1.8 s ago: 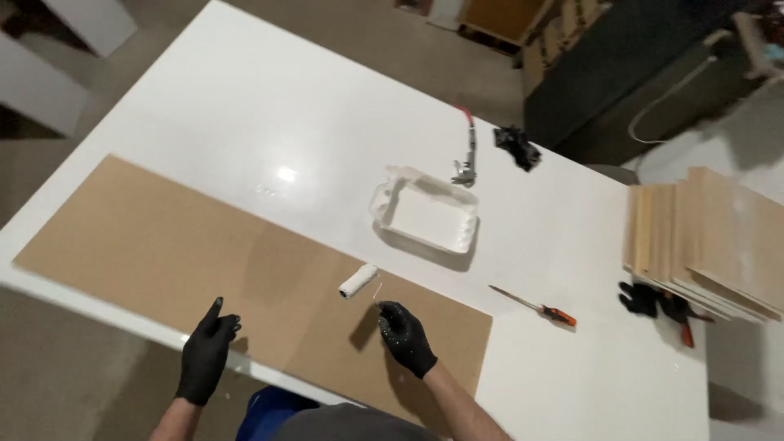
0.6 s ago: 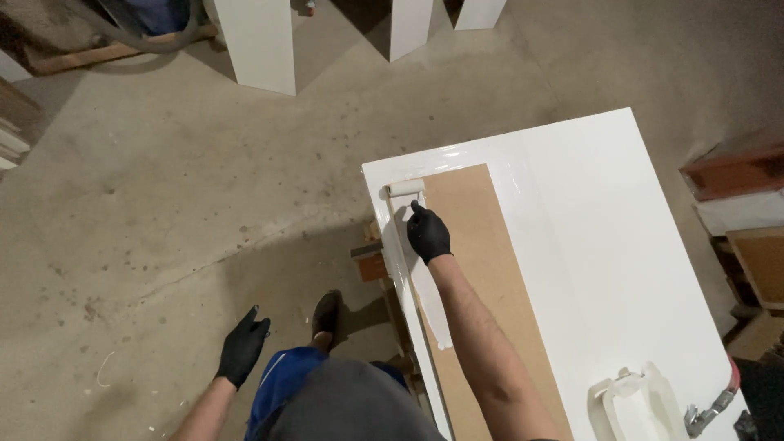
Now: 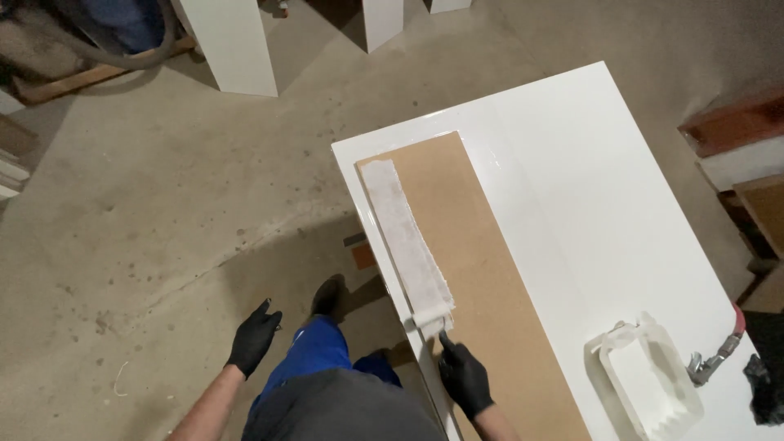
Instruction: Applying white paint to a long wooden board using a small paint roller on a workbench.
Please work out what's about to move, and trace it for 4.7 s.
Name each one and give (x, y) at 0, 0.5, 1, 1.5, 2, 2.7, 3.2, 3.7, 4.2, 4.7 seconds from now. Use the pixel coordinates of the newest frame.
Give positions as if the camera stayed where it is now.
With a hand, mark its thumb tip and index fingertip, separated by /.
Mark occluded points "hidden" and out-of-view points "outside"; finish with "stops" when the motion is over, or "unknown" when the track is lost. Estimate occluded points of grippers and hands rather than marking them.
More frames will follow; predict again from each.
small white paint roller: (432, 316) (371, 167) (368, 169) (384, 200) (360, 159) (388, 139) (370, 146) (392, 141) (356, 127) (356, 141)
left hand: (279, 313)/(270, 298) (252, 246)/(248, 236) (250, 212)/(248, 205) (275, 177)/(275, 175) (302, 84)/(300, 95) (299, 58)/(297, 69) (295, 47)/(293, 60) (295, 46)/(292, 58) (299, 48)/(296, 60) (319, 67)/(314, 76)
right hand: (444, 357)/(442, 333) (381, 198)/(378, 182) (382, 202)/(379, 186) (384, 237)/(388, 218) (324, 178)/(346, 173) (356, 145)/(374, 146) (341, 148)/(349, 154) (354, 152)/(379, 150) (342, 128)/(328, 134) (337, 142)/(333, 153)

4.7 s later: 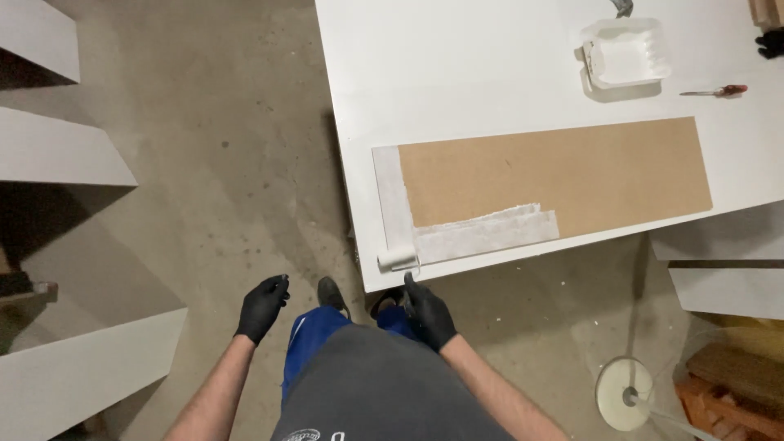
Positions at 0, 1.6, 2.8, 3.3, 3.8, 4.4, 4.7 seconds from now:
small white paint roller: (398, 257) (646, 30) (491, 196) (463, 208) (528, 211) (409, 235) (539, 224)
left hand: (288, 278)/(284, 281) (416, 308)/(398, 300) (478, 317)/(464, 322) (506, 311)/(493, 313) (508, 319)/(495, 317) (512, 325)/(500, 320) (522, 321)/(509, 314)
right hand: (406, 280)/(403, 283) (653, 52)/(649, 41) (526, 193)/(509, 193) (493, 200)/(476, 200) (569, 209)/(551, 206) (442, 233)/(426, 231) (575, 220)/(558, 219)

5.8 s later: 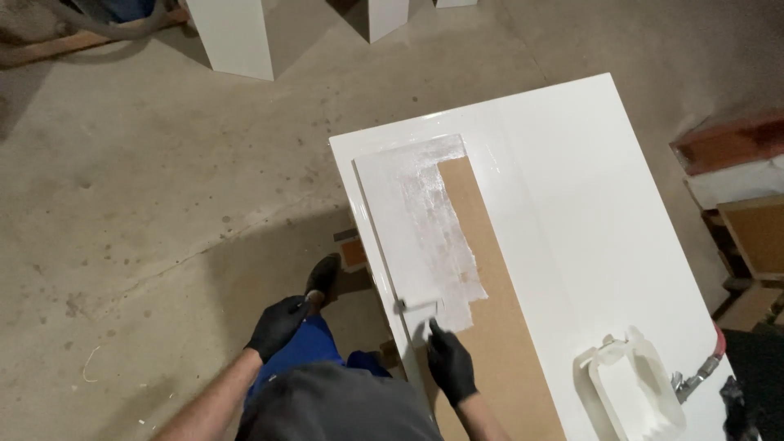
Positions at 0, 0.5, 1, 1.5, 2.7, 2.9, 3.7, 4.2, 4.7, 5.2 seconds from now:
small white paint roller: (420, 300) (406, 218) (415, 207) (451, 301) (442, 169) (439, 159) (445, 150) (584, 367) (652, 392) (640, 390)
left hand: (309, 300)/(312, 304) (316, 292)/(316, 291) (369, 312)/(373, 286) (372, 305)/(376, 279) (382, 299)/(379, 274) (384, 298)/(378, 271) (379, 303)/(376, 291) (365, 298)/(365, 280) (360, 299)/(356, 277) (369, 300)/(359, 293)
right hand: (432, 342)/(432, 319) (423, 250)/(420, 233) (425, 240)/(424, 226) (462, 325)/(462, 299) (449, 199)/(450, 186) (454, 194)/(451, 179) (460, 180)/(456, 172) (578, 407)/(585, 394) (639, 405)/(633, 397) (636, 409)/(625, 401)

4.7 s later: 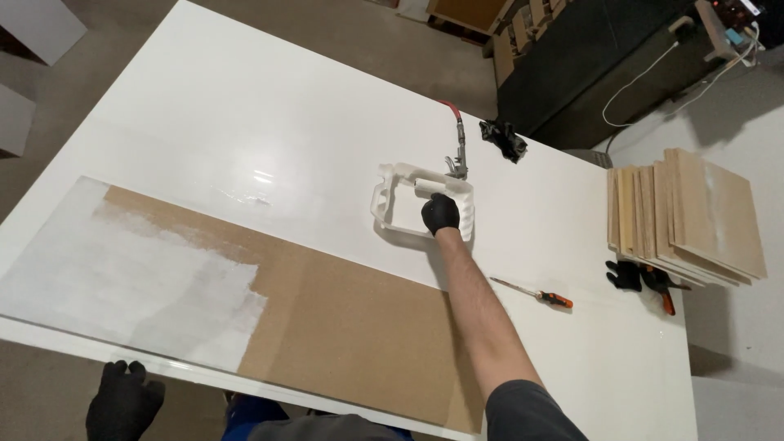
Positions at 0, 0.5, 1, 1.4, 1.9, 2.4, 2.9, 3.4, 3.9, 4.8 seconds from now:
small white paint roller: (431, 187) (421, 195) (270, 258) (126, 213) (236, 255) (143, 210) (138, 201) (245, 244) (85, 177) (118, 198)
left hand: (157, 383)/(139, 370) (150, 379)/(141, 383) (167, 374)/(144, 356) (177, 364)/(150, 349) (159, 369)/(146, 355) (160, 370)/(151, 353) (153, 366)/(148, 354) (163, 374)/(152, 358) (164, 366)/(158, 351) (167, 365)/(160, 356)
right hand: (432, 205)/(428, 202) (429, 210)/(424, 211) (313, 271)/(302, 257) (180, 230)/(167, 217) (265, 272)/(252, 258) (184, 220)/(172, 213) (176, 216)/(167, 206) (277, 253)/(262, 243) (129, 183)/(118, 179) (161, 205)/(149, 200)

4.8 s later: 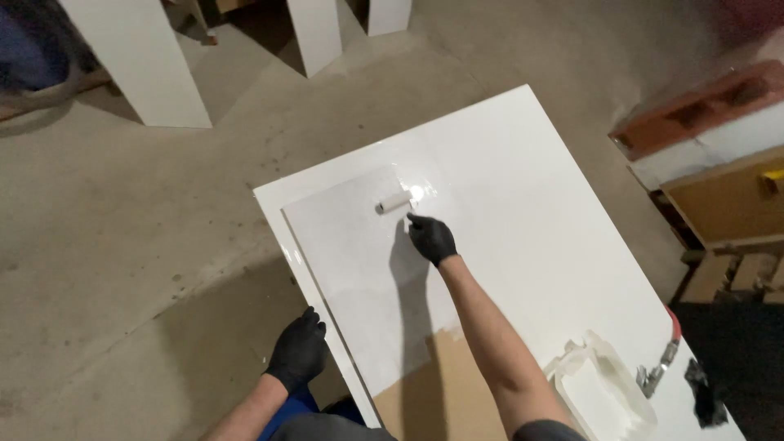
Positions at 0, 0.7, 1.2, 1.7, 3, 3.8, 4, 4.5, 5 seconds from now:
small white paint roller: (394, 202) (418, 300) (374, 227) (363, 253) (337, 297) (318, 185) (387, 177) (475, 357) (615, 389)
left hand: (322, 343)/(321, 330) (316, 340)/(317, 335) (321, 330)/(320, 313) (324, 330)/(328, 317) (285, 356)/(286, 325) (283, 365)/(292, 334) (289, 363)/(298, 334) (321, 356)/(318, 340) (332, 365)/(306, 336)
right hand: (415, 230)/(408, 218) (433, 333)/(431, 313) (390, 254)/(387, 241) (376, 281)/(374, 262) (358, 338)/(353, 317) (340, 219)/(336, 202) (399, 205)/(395, 192) (495, 393)/(489, 373) (604, 405)/(598, 394)

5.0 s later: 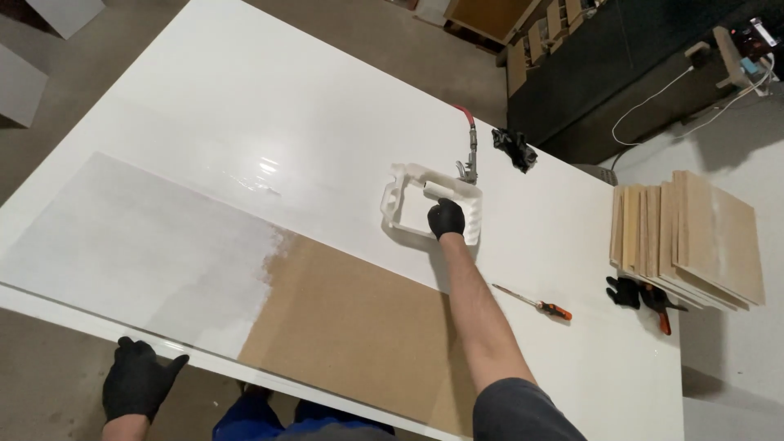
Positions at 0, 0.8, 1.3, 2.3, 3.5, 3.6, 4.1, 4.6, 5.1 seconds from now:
small white paint roller: (440, 191) (361, 278) (225, 321) (325, 365) (224, 333) (235, 334) (309, 347) (340, 350) (227, 279)
left hand: (187, 355)/(144, 354) (179, 357)/(118, 338) (173, 387)/(138, 376) outside outside outside outside (287, 413)/(249, 401) (286, 375)/(230, 356)
right hand: (438, 209)/(435, 204) (380, 307)/(385, 296) (271, 347)/(266, 334) (356, 373)/(341, 355) (273, 350)/(257, 337) (284, 349)/(269, 335) (340, 366)/(326, 348) (382, 365)/(366, 350) (267, 295)/(256, 282)

